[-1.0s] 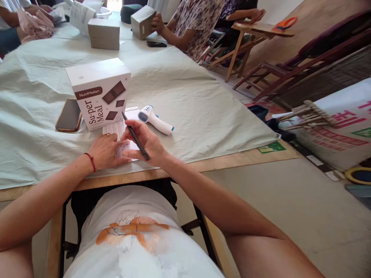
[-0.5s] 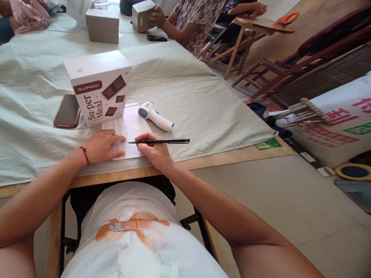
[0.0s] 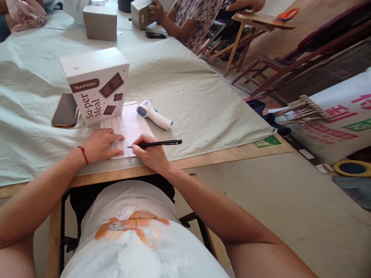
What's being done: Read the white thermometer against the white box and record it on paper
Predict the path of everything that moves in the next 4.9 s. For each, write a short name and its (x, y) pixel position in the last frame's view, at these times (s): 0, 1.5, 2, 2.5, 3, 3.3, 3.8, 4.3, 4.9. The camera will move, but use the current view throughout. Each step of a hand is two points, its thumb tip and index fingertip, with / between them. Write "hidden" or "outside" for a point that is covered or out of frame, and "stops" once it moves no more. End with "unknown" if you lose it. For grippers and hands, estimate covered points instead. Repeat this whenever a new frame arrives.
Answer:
black pen: (155, 144) (155, 143) (155, 144) (157, 143) (157, 144) (161, 143) (145, 138) stops
white Super Meal box: (96, 86) (96, 86) (96, 86) (96, 86) (96, 86) (96, 86) (96, 86) (105, 96) (115, 107)
right hand: (134, 147)/(135, 149) (135, 147)/(136, 150) (135, 147)/(137, 149) (137, 146)/(138, 148) (136, 148)/(138, 149) (138, 140)/(137, 141) (146, 130)/(134, 125) (138, 150)/(132, 139) (137, 149)/(132, 137)

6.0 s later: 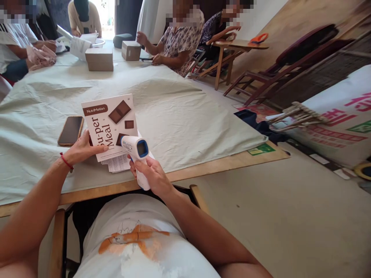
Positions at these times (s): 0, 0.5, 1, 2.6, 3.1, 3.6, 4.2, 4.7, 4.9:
black pen: (141, 153) (141, 153) (141, 153) (141, 153) (141, 153) (136, 141) (147, 145) (152, 155) (153, 159)
white Super Meal box: (111, 127) (111, 126) (112, 128) (110, 128) (88, 109) (94, 114) stops
white and blue infrared thermometer: (137, 158) (133, 157) hidden (149, 132) (149, 137) stops
left hand: (110, 148)/(105, 134) (110, 149)/(106, 133) (110, 151)/(106, 133) (109, 151)/(105, 132) (98, 133)/(79, 118) (100, 133)/(91, 118) (126, 168)/(130, 156) stops
right hand: (132, 162)/(133, 168) (127, 159)/(125, 163) unknown

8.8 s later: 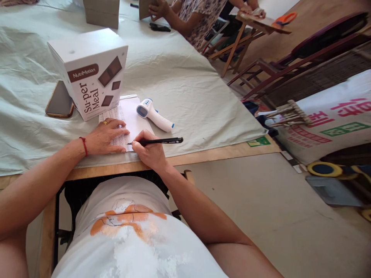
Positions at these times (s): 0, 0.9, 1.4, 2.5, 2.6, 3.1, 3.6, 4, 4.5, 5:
black pen: (155, 141) (156, 141) (158, 141) (147, 135) stops
white Super Meal box: (91, 74) (91, 74) (91, 74) (91, 74) (91, 74) (91, 74) (89, 68) (112, 102) stops
left hand: (126, 151)/(128, 135) (126, 150)/(128, 135) (126, 150)/(128, 135) (124, 151)/(127, 135) (124, 151)/(127, 136) (97, 100)/(71, 71) (91, 98)/(73, 82) (107, 119)/(103, 107) (108, 123)/(102, 107) (107, 124)/(102, 106)
right hand: (135, 143)/(137, 146) (135, 143)/(138, 146) (137, 142)/(139, 145) (135, 144)/(131, 131) (127, 157)/(126, 139) (135, 148)/(130, 145) (129, 145)/(132, 142) (132, 145)/(132, 141) (146, 118)/(148, 114) (140, 117)/(134, 122)

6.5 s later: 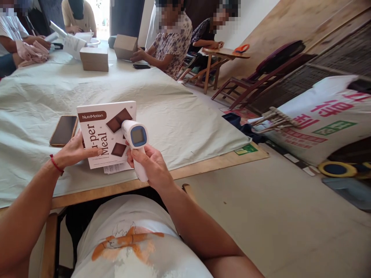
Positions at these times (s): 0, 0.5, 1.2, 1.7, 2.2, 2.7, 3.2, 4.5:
black pen: (137, 158) (137, 158) (137, 158) (137, 158) (133, 149) (136, 148) (136, 161) (140, 169)
white Super Meal box: (108, 134) (106, 134) (105, 134) (82, 111) (85, 113) (88, 114) stops
white and blue infrared thermometer: (137, 148) (164, 149) (144, 134) (147, 139) stops
left hand: (105, 152)/(102, 139) (103, 153)/(101, 140) (105, 151)/(103, 141) (88, 133)/(76, 119) (86, 136)/(60, 106) (122, 166)/(124, 159) (123, 169)/(127, 159) (122, 170)/(125, 159)
right hand: (128, 149)/(128, 154) (153, 152)/(151, 156) (141, 140)/(144, 134) (132, 151)/(128, 139) (132, 152)/(127, 149) (137, 147)/(131, 139) (132, 152)/(127, 148) (130, 167)/(131, 169)

